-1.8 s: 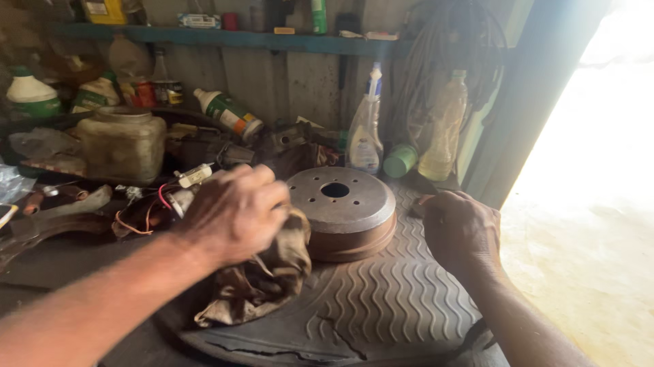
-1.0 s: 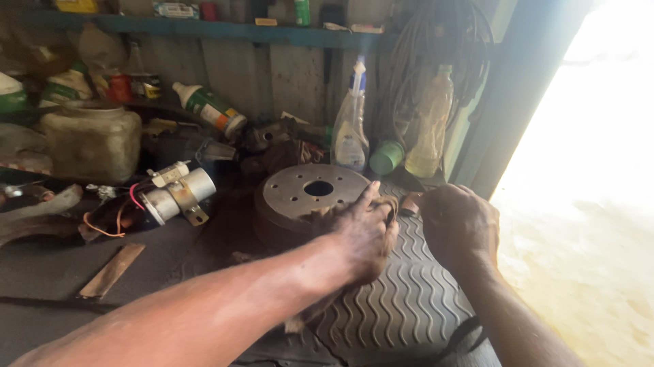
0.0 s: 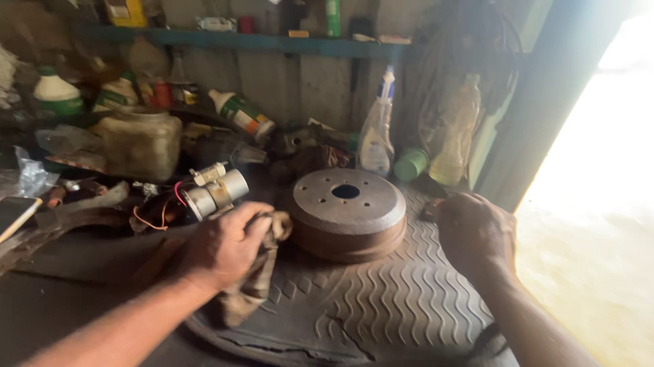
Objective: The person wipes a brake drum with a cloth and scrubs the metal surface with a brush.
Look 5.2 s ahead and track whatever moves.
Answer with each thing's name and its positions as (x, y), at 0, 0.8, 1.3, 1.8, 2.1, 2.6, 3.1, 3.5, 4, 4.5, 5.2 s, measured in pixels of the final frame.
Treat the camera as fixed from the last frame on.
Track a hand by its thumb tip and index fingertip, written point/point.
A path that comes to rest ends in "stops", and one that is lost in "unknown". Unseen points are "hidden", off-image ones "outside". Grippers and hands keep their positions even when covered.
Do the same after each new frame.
dirty beige cloth: (254, 266) (297, 259) (202, 253) stops
left hand: (266, 217)/(267, 208) (318, 280)/(326, 266) (285, 197)/(281, 177) (339, 223)/(328, 200) (325, 208)/(307, 189) stops
right hand: (440, 204)/(442, 210) (429, 220)/(422, 221) (418, 223)/(411, 227) (419, 223)/(415, 226) (417, 227)/(415, 229) (409, 242)/(409, 244) (423, 231)/(414, 237) (415, 235)/(405, 234) (406, 238)/(400, 243) (393, 239)/(392, 245) (396, 243)/(388, 243)

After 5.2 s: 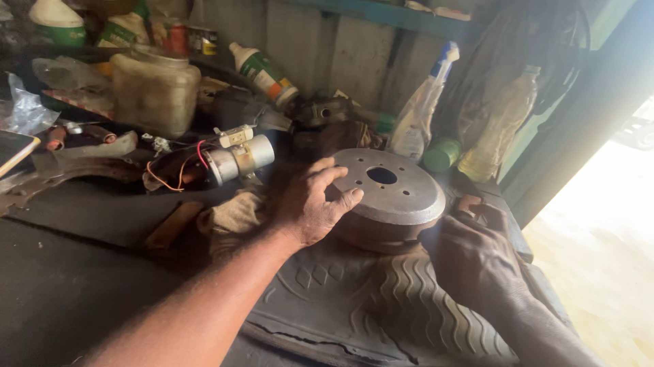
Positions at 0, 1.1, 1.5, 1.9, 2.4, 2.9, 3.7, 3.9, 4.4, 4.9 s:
round metal brake drum: (383, 199) (381, 197) (380, 197) (379, 197) (370, 194) (371, 200) stops
left hand: (355, 196)/(337, 172) (351, 196)/(335, 172) (350, 196)/(334, 171) (351, 196)/(334, 172) (439, 231)/(393, 166) (391, 234)/(383, 183) (398, 229)/(390, 187) stops
right hand: (432, 239)/(422, 238) (485, 209)/(482, 213) (450, 221)/(446, 218) (451, 221)/(442, 223) (477, 218)/(471, 219) (450, 216)/(442, 215) (455, 218)/(448, 214) (454, 216)/(446, 212) (455, 230)/(444, 229) (453, 219)/(443, 219)

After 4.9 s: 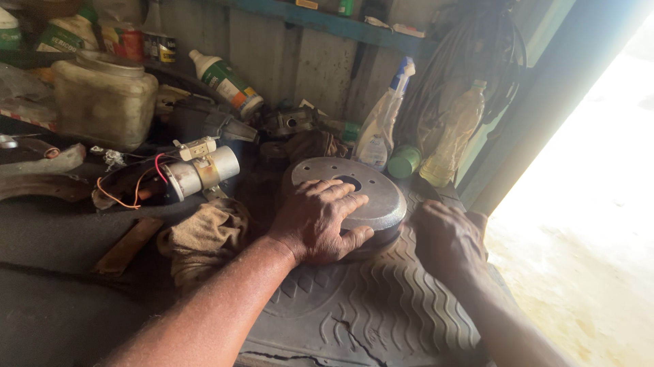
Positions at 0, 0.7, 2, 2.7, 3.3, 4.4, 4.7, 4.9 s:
left hand: (367, 231)/(360, 197) (367, 228)/(361, 196) (367, 229)/(361, 197) (367, 229)/(362, 196) (367, 228)/(361, 196) (366, 227)/(361, 194) (370, 226)/(361, 193) (405, 235)/(364, 177)
right hand: (420, 221)/(411, 222) (423, 233)/(415, 232) (423, 223)/(421, 224) (419, 227)/(417, 228) (414, 230)/(410, 232) (410, 233)/(407, 235) (428, 227)/(427, 226) (431, 220)/(430, 220)

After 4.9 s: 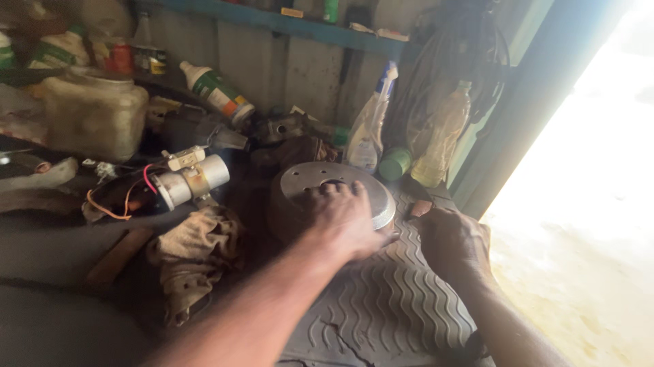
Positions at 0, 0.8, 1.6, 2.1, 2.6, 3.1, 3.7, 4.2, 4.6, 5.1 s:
small scrubbing brush: (400, 231) (407, 226) (400, 223) (399, 234) (396, 234) (400, 229) (393, 238) (393, 240) (393, 243) hidden
left hand: (397, 237)/(355, 181) (358, 220)/(345, 197) stops
right hand: (423, 221)/(423, 221) (410, 221)/(405, 222) (410, 221)/(403, 222) (409, 235)/(400, 235) (407, 237)/(399, 237) (412, 231)/(403, 233) (403, 242)/(398, 244) (403, 245)/(401, 247) (403, 245)/(406, 253) (395, 247)/(393, 249)

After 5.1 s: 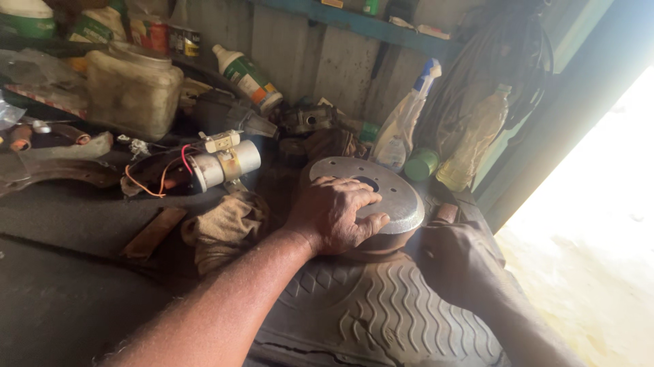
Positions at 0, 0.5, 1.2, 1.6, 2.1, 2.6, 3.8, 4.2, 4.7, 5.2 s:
round metal brake drum: (364, 206) (364, 207) (364, 206) (362, 206) (349, 209) (367, 212) (363, 208) stops
small scrubbing brush: hidden hidden (427, 225) (431, 225) (437, 226) (442, 226) (431, 227) (426, 236) stops
left hand: (385, 218)/(375, 196) (383, 219)/(374, 198) (385, 219)/(375, 199) (382, 218)/(373, 198) (401, 224)/(369, 196) (388, 251)/(389, 199) (380, 223)/(368, 195) stops
right hand: (422, 248)/(419, 250) (438, 227)/(436, 232) (434, 226)/(428, 226) (430, 249)/(423, 252) (459, 235)/(458, 230) (451, 227)/(446, 226) (444, 230)/(438, 230) (442, 238)/(426, 240) (433, 234)/(428, 234) (429, 233)/(423, 233)

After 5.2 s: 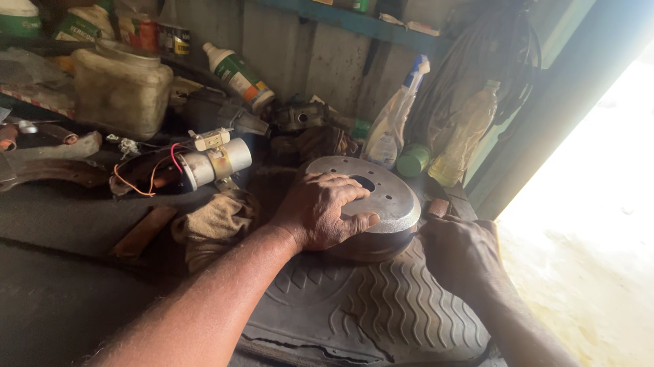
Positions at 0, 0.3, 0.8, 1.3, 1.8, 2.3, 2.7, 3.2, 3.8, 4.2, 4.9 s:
small scrubbing brush: (420, 234) (420, 233) (418, 239) (419, 235) (420, 241) (419, 239) (419, 238) (412, 246) (413, 244) (415, 243) hidden
right hand: (425, 231)/(419, 231) (426, 230)/(429, 235) (427, 232)/(423, 236) (428, 228)/(425, 237) (429, 240)/(429, 244) (417, 242)/(425, 255) (428, 238)/(428, 242) (422, 245)/(429, 258) (425, 245)/(428, 254) (422, 239)/(425, 250) (409, 249)/(413, 249)

